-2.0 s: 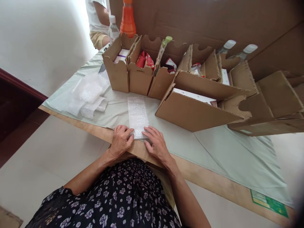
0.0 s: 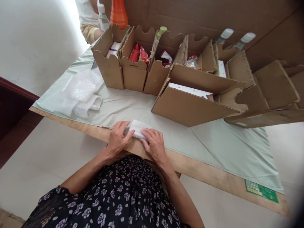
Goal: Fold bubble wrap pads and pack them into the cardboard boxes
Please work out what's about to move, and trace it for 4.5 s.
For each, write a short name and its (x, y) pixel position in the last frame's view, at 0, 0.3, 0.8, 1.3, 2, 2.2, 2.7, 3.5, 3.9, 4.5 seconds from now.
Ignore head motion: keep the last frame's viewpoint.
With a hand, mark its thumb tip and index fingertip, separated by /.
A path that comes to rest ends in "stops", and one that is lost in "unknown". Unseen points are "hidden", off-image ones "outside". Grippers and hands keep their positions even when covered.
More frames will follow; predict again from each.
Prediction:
bubble wrap strip: (138, 129) (137, 134) (150, 145) (172, 152) (221, 118) (220, 119) (216, 125) (258, 158) stops
open cardboard box with white carton: (195, 97) (195, 97) (195, 97) (195, 97) (195, 97) (195, 97) (195, 97) (195, 97) (196, 105) (204, 120)
left hand: (132, 130)/(131, 124) (136, 138)/(137, 132) (152, 153)/(153, 146) (164, 149)/(166, 145) (163, 134)/(166, 133) (163, 134)/(166, 134) (163, 133)/(168, 133) (159, 124)/(161, 117) (173, 119)/(167, 102) (158, 133)/(154, 114)
right hand: (142, 138)/(139, 132) (143, 139)/(140, 134) (157, 145)/(155, 140) (205, 148)/(205, 144) (237, 104)/(237, 110) (234, 105)/(232, 105) (229, 106)/(225, 111) (279, 110)/(269, 109) (205, 130)/(210, 123) (203, 142)/(210, 139)

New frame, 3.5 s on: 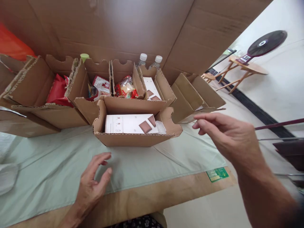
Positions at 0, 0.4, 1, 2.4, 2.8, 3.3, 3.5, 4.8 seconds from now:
open cardboard box with white carton: (134, 124) (138, 129) (146, 153) (196, 150) (197, 137) (200, 136) (198, 134) (184, 108)
left hand: (110, 167)/(109, 155) (121, 155)/(111, 134) (103, 196)/(91, 167) (171, 172)/(164, 142) (170, 165)/(169, 140) (169, 170)/(173, 146) (169, 170)/(172, 145) (168, 168)/(171, 147)
right hand: (192, 122)/(187, 120) (155, 152)/(158, 141) (154, 178)/(161, 166) (186, 180)/(198, 163) (184, 163)/(199, 152) (184, 160)/(195, 153) (181, 162)/(194, 156) (177, 130)/(184, 125)

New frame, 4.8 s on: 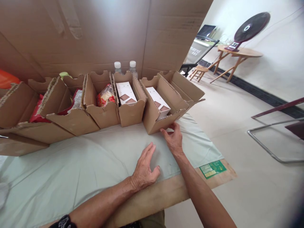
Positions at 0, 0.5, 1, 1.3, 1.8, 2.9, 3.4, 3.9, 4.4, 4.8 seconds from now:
open cardboard box with white carton: (162, 105) (161, 103) (158, 100) (157, 97) stops
open cardboard box with white carton: (130, 99) (130, 99) (130, 99) (130, 99) (128, 125) (92, 133) (96, 131) (93, 132) (89, 133) (88, 132)
white carton with brown squares: (126, 93) (126, 93) (126, 93) (126, 93) (126, 93) (126, 93) (126, 93) (100, 129) (88, 132) (76, 130)
left hand: (156, 168)/(156, 146) (155, 167)/(158, 149) (155, 167)/(158, 150) (156, 167)/(159, 149) (132, 182)/(137, 165) (75, 160)/(68, 147) (79, 160)/(74, 148) (79, 159)/(74, 147) (79, 159)/(75, 148) (78, 159)/(68, 147)
right hand: (161, 128)/(169, 122) (160, 130)/(162, 129) (150, 128)/(149, 125) (142, 121)/(139, 111) (139, 141)/(136, 139) (120, 146)/(122, 138) (128, 135)/(128, 122) (97, 136)/(85, 125) (91, 137)/(80, 125) (111, 110)/(109, 105)

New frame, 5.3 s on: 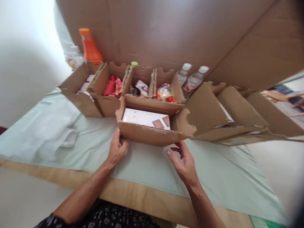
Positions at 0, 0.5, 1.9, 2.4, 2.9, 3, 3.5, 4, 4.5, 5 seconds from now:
bubble wrap strip: hidden hidden (121, 198) (146, 169) (146, 165) (147, 167) (144, 165) (146, 166) (146, 167) (135, 192)
left hand: (128, 139)/(126, 126) (66, 143)/(64, 132) (82, 165)/(88, 164) (110, 154)/(108, 138) (135, 169)/(139, 154) (137, 169)/(141, 155) (118, 165)/(121, 152) (117, 168)/(121, 157) (114, 156)/(114, 154) (108, 148)/(114, 139)
right hand: (169, 149)/(172, 138) (156, 167)/(158, 156) (156, 224)/(158, 219) (178, 167)/(181, 154) (178, 179)/(177, 167) (182, 180)/(181, 168) (166, 179)/(165, 167) (176, 184)/(173, 174) (178, 171)/(178, 169) (155, 221)/(158, 194)

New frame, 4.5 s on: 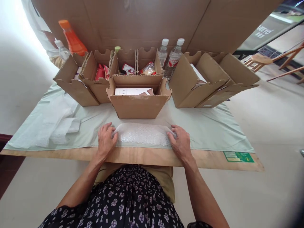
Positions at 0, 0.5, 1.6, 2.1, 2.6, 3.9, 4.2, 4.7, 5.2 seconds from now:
bubble wrap strip: (143, 135) (137, 152) (139, 139) (137, 138) (135, 140) (135, 141) (137, 141) (136, 148) (165, 82)
left hand: (115, 132)/(115, 131) (109, 126)/(113, 120) (133, 149)/(131, 134) (130, 150)/(132, 138) (131, 150)/(133, 146) (129, 140)/(130, 136) (128, 147)/(129, 140) (133, 151)/(135, 144) (131, 144)/(134, 140)
right hand: (168, 132)/(169, 132) (154, 165)/(155, 151) (146, 143)/(148, 133) (149, 158)/(143, 152) (147, 150)/(145, 143) (142, 147)/(139, 139) (141, 144)/(140, 138) (141, 150)/(140, 148) (170, 82)/(171, 79)

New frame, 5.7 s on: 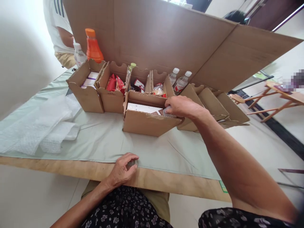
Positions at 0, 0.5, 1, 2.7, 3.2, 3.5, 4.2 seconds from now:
open cardboard box with white carton: (149, 115) (149, 115) (155, 120) (196, 136) (197, 127) (200, 125) (184, 104)
left hand: (134, 164)/(139, 160) (127, 154)/(129, 144) (140, 139)/(132, 121) (170, 129)/(167, 111) (177, 130)/(173, 116) (182, 133)/(178, 121) (171, 133)/(169, 124)
right hand: (169, 111)/(169, 112) (184, 110)/(180, 108) (169, 137)/(174, 130) (192, 165)/(209, 157) (181, 160)/(197, 150) (179, 159)/(192, 149) (183, 130)/(184, 120)

